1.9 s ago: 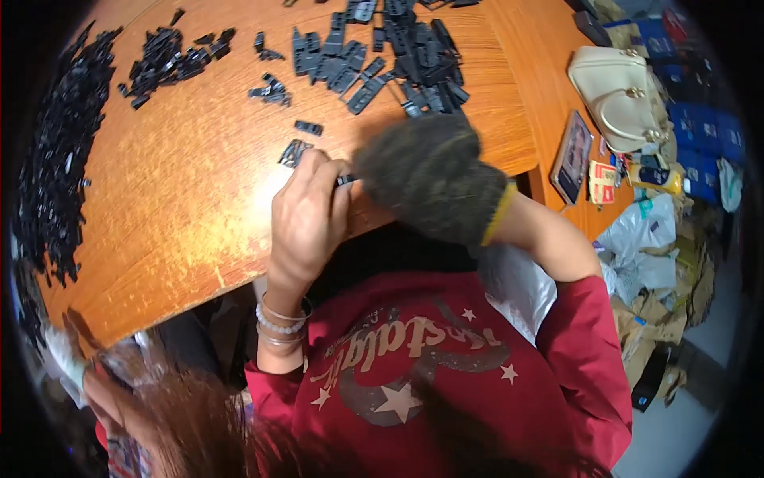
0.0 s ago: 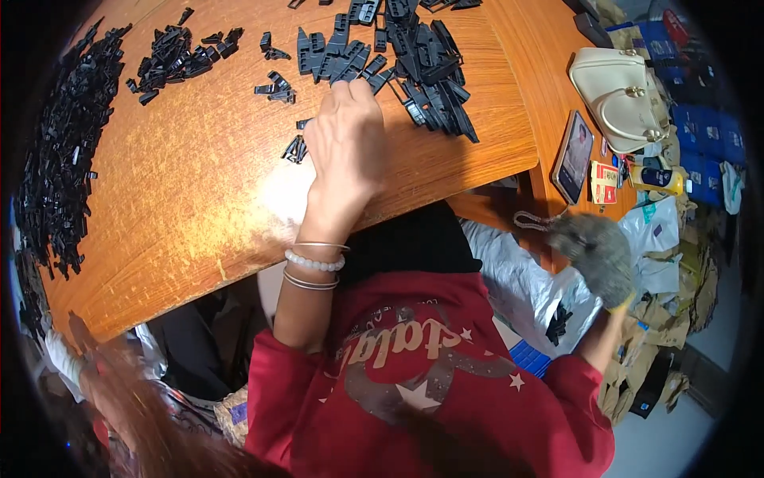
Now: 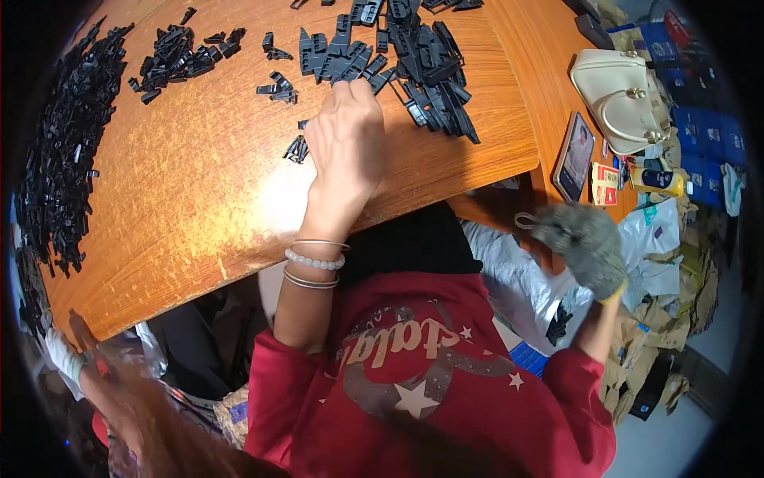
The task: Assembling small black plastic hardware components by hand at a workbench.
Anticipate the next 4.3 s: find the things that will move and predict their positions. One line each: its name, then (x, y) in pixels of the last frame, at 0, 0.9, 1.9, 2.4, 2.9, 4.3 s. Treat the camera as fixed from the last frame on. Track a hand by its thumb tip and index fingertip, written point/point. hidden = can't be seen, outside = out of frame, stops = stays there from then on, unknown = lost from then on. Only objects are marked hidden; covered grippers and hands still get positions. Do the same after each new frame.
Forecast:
black pointed buckle frame: (378, 82) (379, 146) (379, 153) (389, 162) (382, 166) (403, 196)
small black plastic clip: (301, 148) (307, 144) (345, 156) (347, 168) (354, 169) (384, 201)
left hand: (374, 100)/(360, 105) (313, 155)/(300, 154) (331, 165)/(330, 151) (335, 176)/(337, 161) (348, 175)/(345, 164) (360, 196)/(373, 183)
right hand: (552, 239)/(554, 227) (394, 166)/(387, 136) (389, 181)/(379, 165) (390, 183)/(381, 155) (392, 175)/(386, 152) (417, 203)/(402, 173)

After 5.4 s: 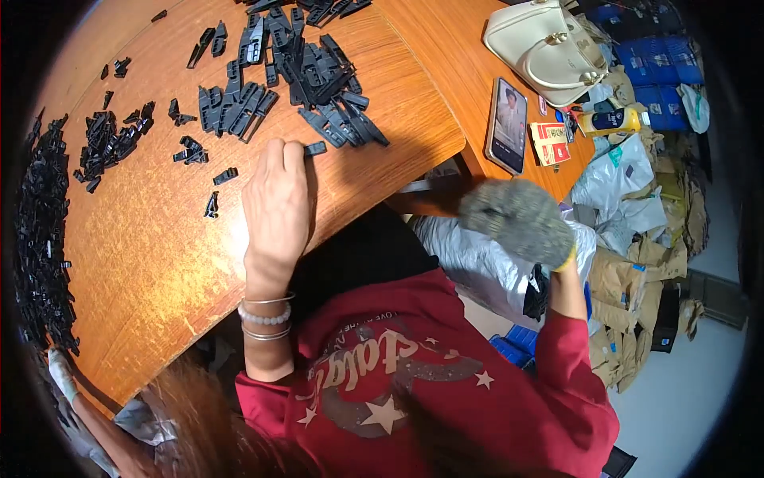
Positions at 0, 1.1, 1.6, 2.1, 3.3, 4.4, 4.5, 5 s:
black pointed buckle frame: (314, 149) (336, 192) (312, 198) hidden (305, 231) hidden hidden hidden
small black plastic clip: (224, 176) hidden (288, 206) (272, 214) (274, 253) hidden hidden hidden
black pointed buckle frame: hidden hidden hidden hidden hidden (305, 118) (303, 116) (339, 151)
left hand: (298, 167)/(294, 162) (282, 203)/(279, 194) (289, 212)/(282, 199) (278, 218)/(275, 207) (257, 257)/(264, 229) (311, 153)/(316, 132) (311, 152)/(316, 131) (321, 165)/(324, 155)
right hand: (486, 219)/(473, 203) (346, 198)/(335, 181) (324, 212)/(306, 188) (306, 223)/(316, 211) (321, 244)/(294, 214) (534, 224)/(540, 216) (523, 224)/(527, 213) (373, 177)/(352, 147)

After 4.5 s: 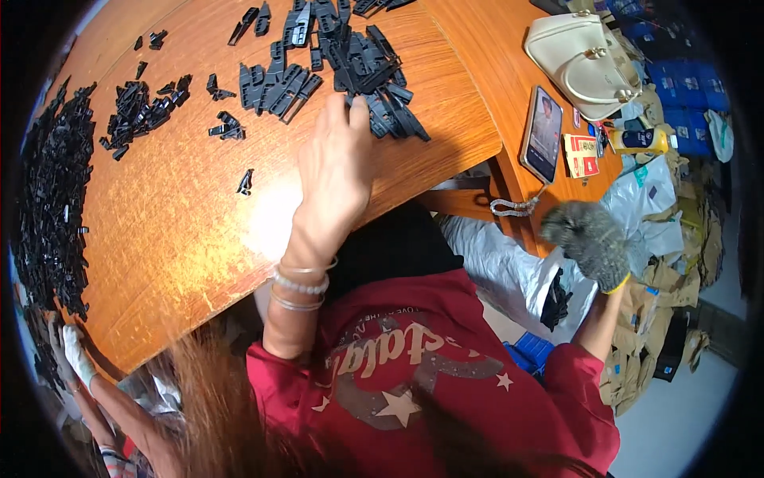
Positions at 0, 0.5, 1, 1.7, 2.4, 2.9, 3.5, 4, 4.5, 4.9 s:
black pointed buckle frame: (351, 102) (383, 141) (379, 153) (349, 175) hidden hidden (342, 206) (396, 203) hidden hidden
small black plastic clip: (246, 182) (246, 182) (246, 182) (309, 187) (293, 194) (301, 206) (313, 222) hidden hidden hidden
black pointed buckle frame: hidden hidden hidden hidden hidden (385, 125) (385, 125) (385, 125) (377, 144) (345, 184)
left hand: (355, 138)/(362, 118) (364, 153)/(368, 143) (350, 164)/(351, 159) (307, 188)/(304, 184) (301, 198)/(294, 187) (295, 198)/(295, 183) (297, 224)/(303, 201) (371, 199)/(359, 188) (361, 155)/(353, 149) (319, 176)/(325, 185)
right hand: (549, 234)/(554, 225) (415, 170)/(398, 138) (418, 167)/(410, 124) (364, 190)/(346, 168) (338, 190)/(333, 172) (317, 224)/(315, 190) (371, 219)/(343, 189) (419, 212)/(402, 188) (562, 234)/(568, 220) (347, 194)/(331, 157)

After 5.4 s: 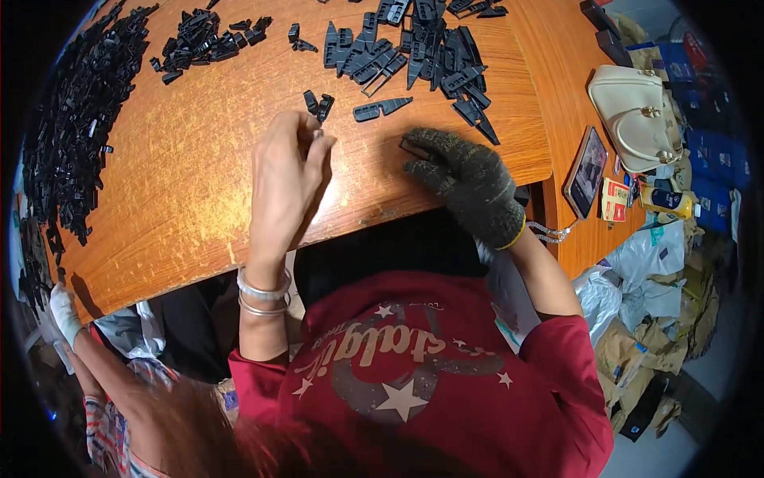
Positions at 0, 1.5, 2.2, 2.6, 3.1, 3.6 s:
black pointed buckle frame: (417, 149) hidden (413, 198) hidden hidden hidden
small black plastic clip: (315, 131) hidden (389, 202) hidden hidden hidden
black pointed buckle frame: (381, 109) (381, 109) (381, 109) (381, 109) (395, 121) (437, 178)
small black plastic clip: (325, 106) (325, 106) (325, 106) (325, 106) (325, 106) (308, 100)
left hand: (326, 134)/(313, 130) (348, 197)/(328, 179) (373, 201)/(370, 172) (413, 191)/(398, 167) (385, 142)/(378, 129) (333, 113)/(333, 100)
right hand: (417, 167)/(415, 138) (354, 204)/(356, 192) (430, 210)/(409, 177) (465, 214)/(457, 187) (583, 259)/(587, 249) (452, 192)/(433, 179)

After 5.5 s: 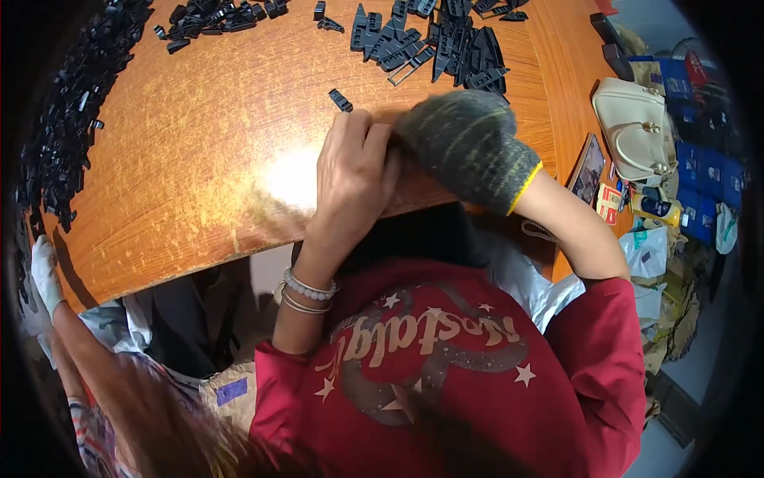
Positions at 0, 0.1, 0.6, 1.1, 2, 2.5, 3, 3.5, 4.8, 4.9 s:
black pointed buckle frame: hidden (410, 139) (448, 177) (459, 187) hidden hidden hidden hidden hidden hidden
small black plastic clip: hidden (382, 143) (420, 179) (438, 187) hidden hidden hidden hidden hidden hidden
black pointed buckle frame: hidden hidden hidden hidden (414, 99) (446, 117) (437, 144) (428, 145) hidden hidden
small black plastic clip: (341, 100) (341, 100) (341, 100) (341, 100) (341, 100) (341, 100) (343, 103) (403, 144) hidden hidden
left hand: (384, 156)/(386, 135) (387, 159)/(380, 142) (411, 191)/(407, 171) (430, 187)/(418, 189) (435, 138)/(437, 137) (413, 129)/(420, 115) (360, 106)/(331, 104) (390, 149)/(389, 139) (391, 165)/(390, 144) (393, 164)/(391, 144)
right hand: (413, 155)/(409, 140) (424, 155)/(419, 133) (458, 194)/(445, 150) (466, 208)/(447, 169) (505, 209)/(490, 187) (462, 157)/(458, 141) (445, 164)/(437, 136) (434, 160)/(432, 131) (411, 166)/(417, 156) (412, 167)/(417, 157)

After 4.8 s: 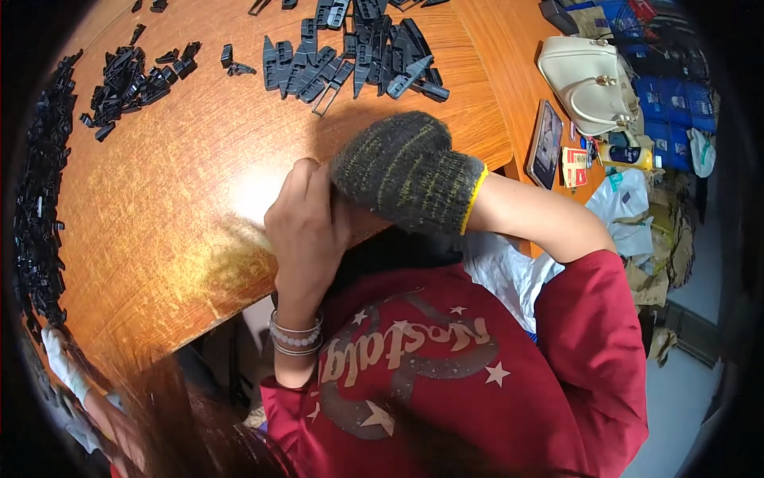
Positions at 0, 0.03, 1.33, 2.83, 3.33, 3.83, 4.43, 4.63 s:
pile of small black clips: (136, 84) (136, 84) (136, 84) (136, 84) (136, 84) (211, 133) (206, 137) (219, 145)
pile of black buckle frames: (356, 57) (356, 57) (356, 57) (356, 57) (356, 57) (324, 107) (325, 123) (334, 133)
pile of black buckle frames: hidden hidden hidden outside outside (314, 23) (298, 26) (310, 30)
left hand: (337, 194)/(329, 175) (338, 193)/(330, 175) (405, 147)/(404, 128) (128, 31)/(124, 18) outside (242, 3)/outside (191, 72)/(204, 51) (214, 94)/(215, 66)
right hand: (357, 190)/(360, 178) (358, 191)/(361, 179) (579, 239)/(578, 229) outside outside outside (412, 5)/outside (422, 14)/outside

